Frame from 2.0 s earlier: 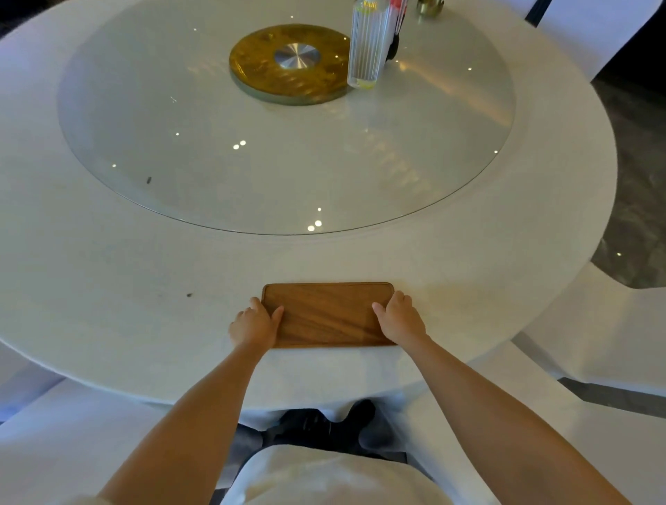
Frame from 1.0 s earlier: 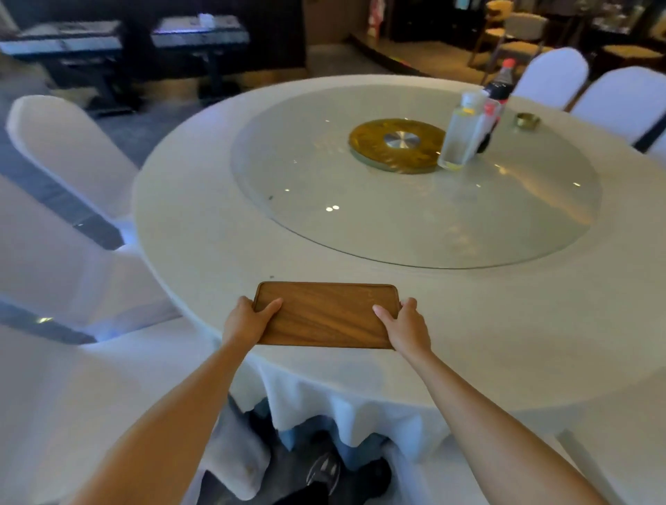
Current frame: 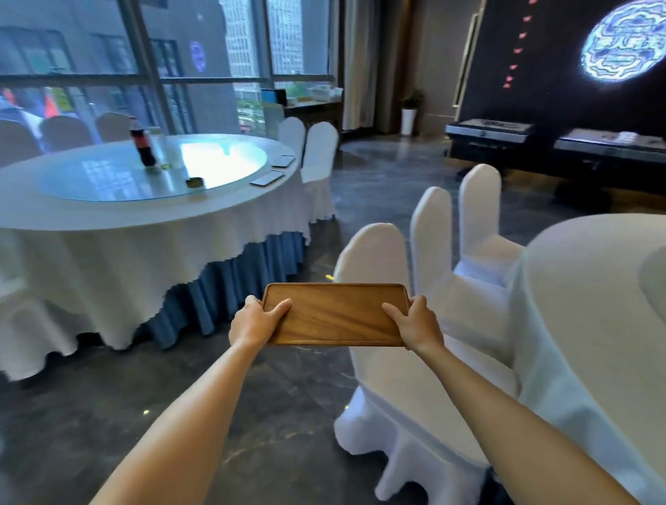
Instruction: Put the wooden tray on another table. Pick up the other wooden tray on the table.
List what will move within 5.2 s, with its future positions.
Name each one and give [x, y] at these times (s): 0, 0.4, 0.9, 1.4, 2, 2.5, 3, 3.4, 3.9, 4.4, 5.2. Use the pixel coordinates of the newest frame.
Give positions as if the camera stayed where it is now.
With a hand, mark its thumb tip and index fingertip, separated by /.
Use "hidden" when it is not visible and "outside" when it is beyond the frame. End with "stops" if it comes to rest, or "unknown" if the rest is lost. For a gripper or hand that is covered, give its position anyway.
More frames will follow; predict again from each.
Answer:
light brown wooden tray: [335, 313] [229, 288] [221, 231] [240, 195] [264, 168] [282, 162] [269, 167] [266, 174] stops
left hand: [288, 295]/[262, 307] [184, 278]/[161, 292] [190, 225]/[176, 236] [218, 190]/[207, 197] [247, 164]/[238, 171] [266, 161]/[257, 169] [254, 171]/[249, 178] [250, 180]/[249, 187] [250, 182]/[251, 188] [251, 182]/[251, 188] [269, 159]/[270, 162]
right hand: [382, 299]/[405, 303] [271, 272]/[294, 272] [250, 220]/[267, 222] [261, 188]/[275, 191] [281, 163]/[291, 167] [294, 154]/[301, 156] [279, 158]/[283, 162] [274, 165]/[276, 169] [275, 168]/[277, 172] [276, 169]/[279, 171] [283, 148]/[284, 151]

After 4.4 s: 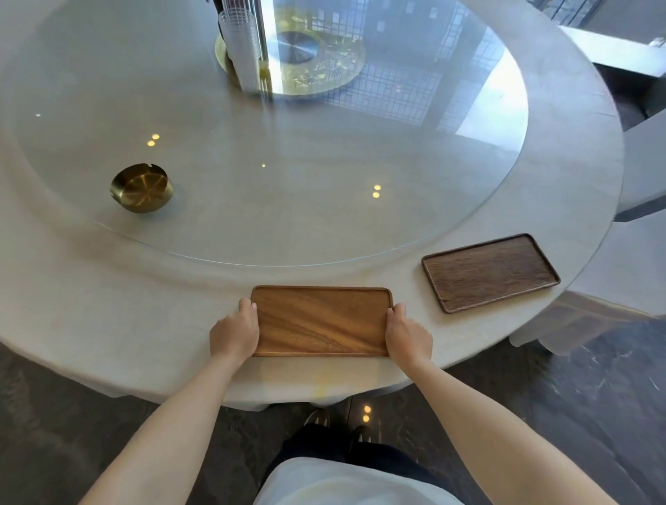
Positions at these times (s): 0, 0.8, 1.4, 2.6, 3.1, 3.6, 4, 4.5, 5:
dark brown wooden tray: [490, 273] [474, 273] [470, 271] [324, 308] [323, 318] [323, 317] [325, 316] [332, 311] [509, 292]
left hand: [251, 303]/[245, 313] [418, 256]/[407, 268] [441, 275]/[414, 286] [247, 300]/[241, 312] [249, 311]/[242, 321] [251, 308]/[238, 318] [282, 314]/[251, 320] [292, 304]/[271, 319] [484, 265]/[442, 282]
right hand: [392, 309]/[395, 321] [540, 241]/[539, 243] [544, 261]/[544, 270] [396, 303]/[398, 318] [395, 319]/[398, 330] [389, 317]/[400, 320] [378, 317]/[390, 328] [390, 314]/[393, 343] [598, 326]/[586, 348]

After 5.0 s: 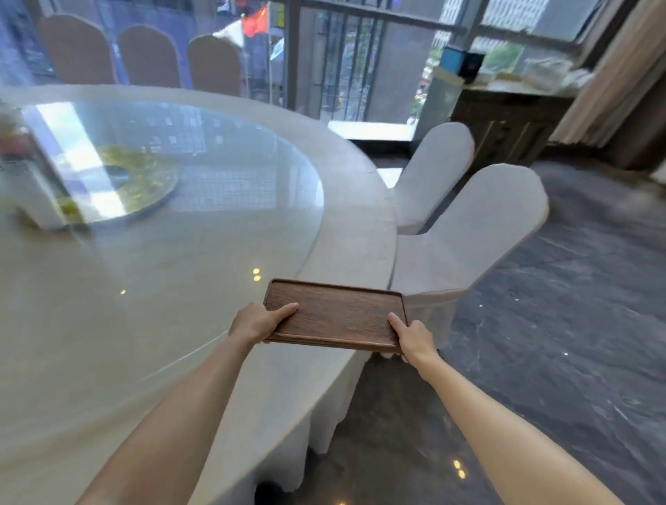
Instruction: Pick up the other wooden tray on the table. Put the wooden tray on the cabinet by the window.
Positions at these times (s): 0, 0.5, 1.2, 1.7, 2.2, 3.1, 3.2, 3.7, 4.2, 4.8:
dark brown wooden tray: [335, 314] [563, 265] outside outside outside [608, 105] [604, 99] [574, 86] [550, 74] [526, 68]
left hand: [298, 302]/[275, 329] [542, 241]/[505, 256] [658, 209]/[635, 219] outside/[654, 182] [655, 146]/[634, 157] [601, 98]/[589, 105] [597, 93]/[584, 101] [569, 80]/[557, 86] [545, 68]/[536, 75] [525, 63]/[516, 70]
right hand: [388, 311]/[396, 331] [629, 278]/[618, 303] outside outside outside [628, 105]/[623, 113] [623, 98]/[618, 107] [588, 86]/[584, 94] [562, 73]/[560, 80] [533, 68]/[534, 73]

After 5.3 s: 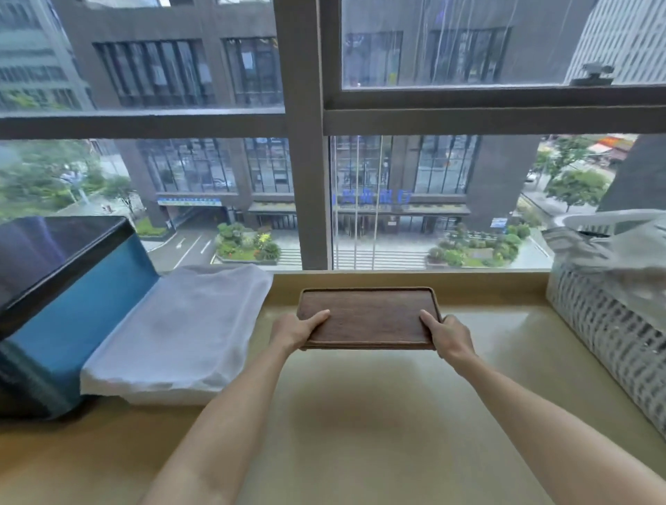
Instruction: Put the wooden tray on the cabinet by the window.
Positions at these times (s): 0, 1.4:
dark brown wooden tray: [368, 318] [378, 307]
left hand: [328, 310]/[311, 330] [335, 294]/[320, 306]
right hand: [421, 309]/[432, 330] [422, 297]/[435, 312]

